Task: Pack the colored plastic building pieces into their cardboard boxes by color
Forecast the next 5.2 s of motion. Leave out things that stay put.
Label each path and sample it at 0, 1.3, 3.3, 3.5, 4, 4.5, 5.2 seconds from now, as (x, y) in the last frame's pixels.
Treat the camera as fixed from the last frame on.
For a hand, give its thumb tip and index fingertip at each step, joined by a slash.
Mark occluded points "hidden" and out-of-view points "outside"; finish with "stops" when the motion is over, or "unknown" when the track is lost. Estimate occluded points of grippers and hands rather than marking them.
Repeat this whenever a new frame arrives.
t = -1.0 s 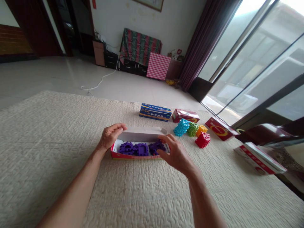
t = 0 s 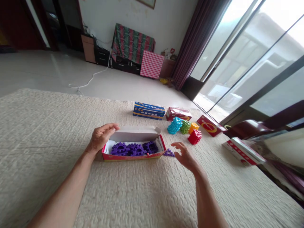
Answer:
red and green cardboard box: (134, 147) (134, 146) (135, 149) (135, 150) stops
purple plastic building piece: (169, 153) (153, 144) hidden hidden hidden hidden hidden
left hand: (116, 129)/(118, 127) (115, 129)/(118, 126) (105, 131)/(108, 128) (104, 130)/(108, 128) (103, 138)/(106, 132) (105, 145)/(107, 136) (105, 150)/(107, 141)
right hand: (177, 152)/(171, 146) (158, 145)/(152, 139) (168, 132)/(160, 135) (170, 131)/(160, 134) (166, 138)/(161, 136) (164, 144)/(161, 136) (161, 150)/(160, 138)

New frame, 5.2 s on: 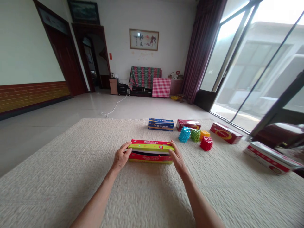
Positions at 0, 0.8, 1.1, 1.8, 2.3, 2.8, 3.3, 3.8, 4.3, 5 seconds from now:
red and green cardboard box: (151, 152) (155, 151) (157, 150) (156, 147) (156, 147) (155, 147) (155, 148) (154, 150) stops
left hand: (131, 149)/(132, 144) (131, 142)/(130, 139) (130, 139)/(129, 136) (131, 134)/(131, 133) (133, 133)/(133, 134) (132, 132)/(132, 135) (132, 132)/(132, 135) (130, 138)/(130, 137) (130, 143)/(130, 140) (131, 149)/(131, 146)
right hand: (170, 149)/(169, 142) (168, 148)/(171, 139) (171, 150)/(171, 139) (169, 149)/(172, 140) (171, 148)/(172, 141) (171, 146)/(172, 139) (173, 142)/(172, 140) (173, 146)/(172, 144) (173, 152)/(172, 147) (171, 154)/(170, 152)

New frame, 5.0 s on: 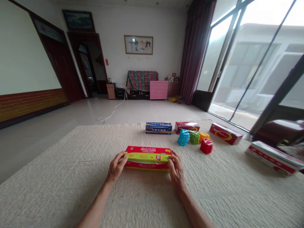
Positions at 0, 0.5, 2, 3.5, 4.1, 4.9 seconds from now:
red and green cardboard box: (148, 158) (149, 158) (128, 128) stops
blue cardboard box: (159, 128) (159, 128) (159, 128) (162, 153) stops
left hand: (126, 157)/(127, 154) (129, 163)/(133, 156) (128, 129)/(130, 125) (151, 157)/(152, 159) (151, 158)/(151, 159) (150, 158)/(150, 150)
right hand: (170, 161)/(168, 158) (168, 166)/(170, 157) (155, 134)/(153, 129) (174, 160)/(173, 156) (176, 156)/(174, 156) (175, 157)/(181, 149)

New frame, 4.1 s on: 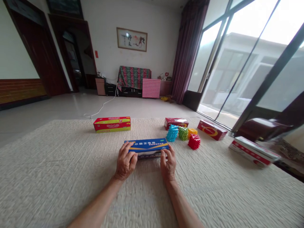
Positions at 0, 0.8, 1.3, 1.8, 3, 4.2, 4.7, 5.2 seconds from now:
blue cardboard box: (147, 148) (148, 148) (146, 148) (147, 148) (149, 154) (152, 158) (167, 159) (172, 159)
left hand: (135, 154)/(136, 155) (134, 154)/(134, 146) (132, 152)/(127, 140) (133, 153)/(127, 140) (133, 159)/(131, 148) (135, 158)/(131, 147) (152, 155)/(146, 145) (158, 158)/(151, 145)
right hand: (163, 152)/(161, 151) (161, 153)/(168, 144) (162, 153)/(167, 142) (163, 152)/(168, 142) (168, 155)/(171, 145) (172, 159)/(174, 147) (188, 153)/(185, 144) (193, 153)/(190, 143)

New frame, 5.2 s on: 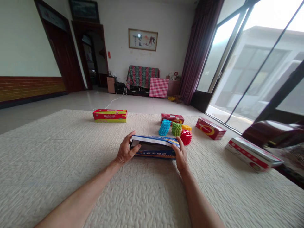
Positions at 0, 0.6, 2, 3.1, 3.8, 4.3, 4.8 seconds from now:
left hand: (139, 144)/(136, 133) (137, 144)/(136, 134) (133, 141)/(137, 137) (140, 144)/(138, 133) (140, 144)/(139, 132) (128, 135)/(129, 128) (128, 137)/(132, 135)
right hand: (174, 144)/(176, 136) (177, 139)/(174, 141) (174, 142)/(178, 131) (177, 139)/(175, 134) (182, 140)/(178, 136) (178, 142)/(176, 142) (175, 142)/(174, 144)

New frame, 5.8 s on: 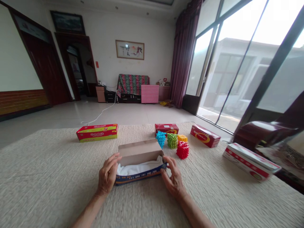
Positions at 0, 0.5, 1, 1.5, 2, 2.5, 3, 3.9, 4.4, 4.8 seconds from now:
blue cardboard box: (141, 167) (140, 165) (137, 157) (136, 157) (137, 157) (138, 157) (135, 157) (136, 155) (134, 151) (135, 151)
light blue plastic building piece: hidden hidden hidden (159, 133) (158, 134) (159, 130) (167, 148) (166, 156) stops
light blue plastic building piece: hidden hidden hidden hidden hidden hidden (159, 137) (155, 136) (127, 158) (121, 158)
left hand: (116, 164)/(121, 159) (114, 166)/(121, 162) (113, 157)/(119, 154) (114, 157)/(119, 154) (114, 157)/(119, 154) (114, 158)/(117, 162) (112, 157)/(114, 162) (114, 156)/(117, 150) (116, 157)/(116, 146) (116, 157)/(117, 146)
right hand: (164, 169)/(163, 158) (165, 170)/(164, 158) (160, 159)/(159, 149) (165, 135)/(156, 130) (163, 136)/(155, 136) (163, 132)/(157, 129) (173, 150)/(162, 145) (156, 141)/(150, 133) (128, 163)/(126, 157) (123, 160)/(121, 156)

